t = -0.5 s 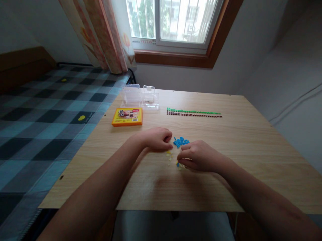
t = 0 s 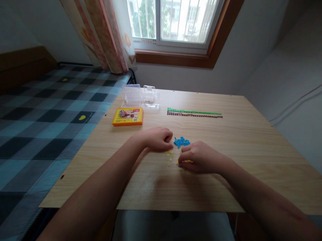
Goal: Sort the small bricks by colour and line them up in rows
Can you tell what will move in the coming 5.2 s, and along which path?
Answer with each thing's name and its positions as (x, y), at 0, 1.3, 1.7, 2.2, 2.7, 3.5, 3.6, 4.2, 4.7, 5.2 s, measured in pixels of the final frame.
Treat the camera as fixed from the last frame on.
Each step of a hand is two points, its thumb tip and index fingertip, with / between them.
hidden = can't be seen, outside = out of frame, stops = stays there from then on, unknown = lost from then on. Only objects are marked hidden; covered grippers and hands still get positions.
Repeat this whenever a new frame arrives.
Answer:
small blue brick: (179, 165) (188, 143) hidden hidden hidden hidden hidden hidden hidden hidden
left hand: (171, 148)/(165, 144) (170, 146)/(165, 143) (170, 150)/(166, 143) (164, 148)/(163, 143) (170, 153)/(165, 146) (164, 149)/(163, 144) (163, 147)/(162, 143) (167, 136)/(163, 136) (167, 134)/(163, 133) (168, 134)/(163, 133)
right hand: (182, 164)/(182, 167) (188, 143)/(189, 144) (188, 138)/(187, 139) (194, 127)/(193, 130) (195, 144)/(193, 149) (178, 149)/(178, 155) (176, 149)/(175, 156) (193, 124)/(190, 127) (241, 105)/(235, 109) (209, 129)/(206, 129)

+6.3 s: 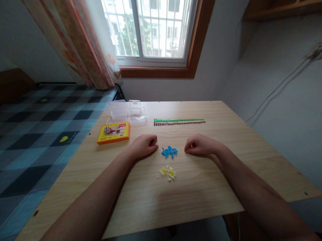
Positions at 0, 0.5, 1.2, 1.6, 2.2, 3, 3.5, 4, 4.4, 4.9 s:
small blue brick: hidden hidden hidden hidden (165, 148) hidden hidden (158, 140) stops
left hand: (156, 146)/(151, 147) (160, 147)/(161, 148) (159, 147)/(162, 147) (160, 145)/(167, 143) (159, 145)/(167, 148) (157, 143)/(159, 144) (157, 142)/(158, 143) (157, 141)/(158, 140) stops
right hand: (189, 151)/(186, 154) (178, 149)/(174, 150) (175, 143)/(170, 143) (175, 144)/(171, 148) (175, 146)/(169, 147) (175, 155)/(172, 155) (174, 155)/(171, 156) (174, 154)/(171, 156) (174, 155)/(171, 154) (171, 150)/(170, 151)

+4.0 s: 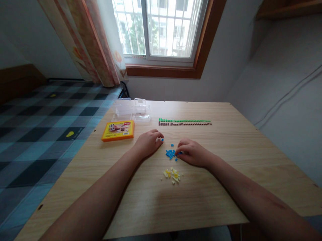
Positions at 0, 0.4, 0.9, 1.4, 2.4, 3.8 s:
small blue brick: (163, 140) (162, 139) (161, 139) (162, 138) (162, 133) (162, 133)
small blue brick: hidden hidden (174, 150) (182, 139) stops
right hand: (178, 156)/(175, 157) (178, 156)/(175, 155) (176, 151)/(174, 152) (183, 137)/(182, 140) (186, 156)/(183, 158) (181, 153)/(179, 155)

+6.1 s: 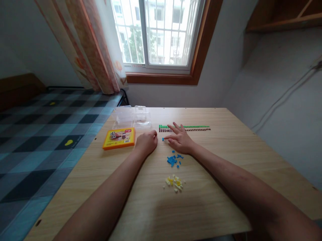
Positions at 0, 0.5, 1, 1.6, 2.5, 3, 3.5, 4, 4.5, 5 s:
small blue brick: (182, 145) (182, 145) (182, 145) (182, 145) (182, 145) (182, 145) (182, 145) (182, 145) (182, 145) (176, 142)
right hand: (169, 141)/(164, 140) (165, 135)/(161, 135) (165, 137)/(160, 136) (165, 137)/(160, 135) (168, 132)/(164, 133) (165, 136)/(160, 134) unknown

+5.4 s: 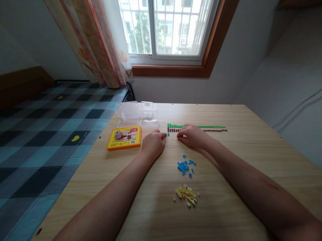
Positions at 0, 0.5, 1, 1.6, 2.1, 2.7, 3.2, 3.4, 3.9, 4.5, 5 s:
small blue brick: (178, 139) (173, 136) stops
small blue brick: (192, 144) (192, 144) (192, 144) (192, 144) (192, 144) (192, 144) (192, 144) (192, 144) (176, 137) (173, 135) (173, 135)
right hand: (180, 138)/(179, 141) (175, 136)/(173, 138) (174, 136)/(172, 137) (174, 136)/(172, 136) (174, 136)/(172, 136) (175, 135)/(172, 135) (194, 140)/(192, 142) (194, 143)/(195, 147) (181, 137)/(179, 139) (177, 136)/(173, 136) (177, 136)/(173, 136)

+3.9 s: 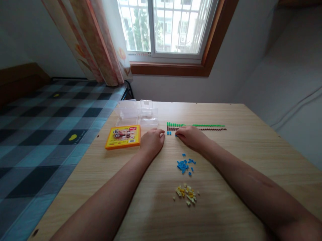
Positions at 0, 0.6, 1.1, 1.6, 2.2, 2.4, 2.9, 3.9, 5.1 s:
left hand: (164, 134)/(165, 134) (164, 134)/(164, 133) (169, 138)/(170, 138) (170, 138)/(171, 138) (170, 138)/(171, 137) (169, 138)/(171, 137) (169, 138)/(171, 137) (170, 138)/(171, 138) (175, 150)/(174, 151)
right hand: (181, 135)/(178, 138) (176, 135)/(172, 135) (176, 135)/(172, 135) (176, 134)/(172, 135) (176, 135)/(172, 134) (176, 134)/(172, 134) (176, 134)/(172, 135) (176, 135)/(172, 135) (176, 133)/(179, 136)

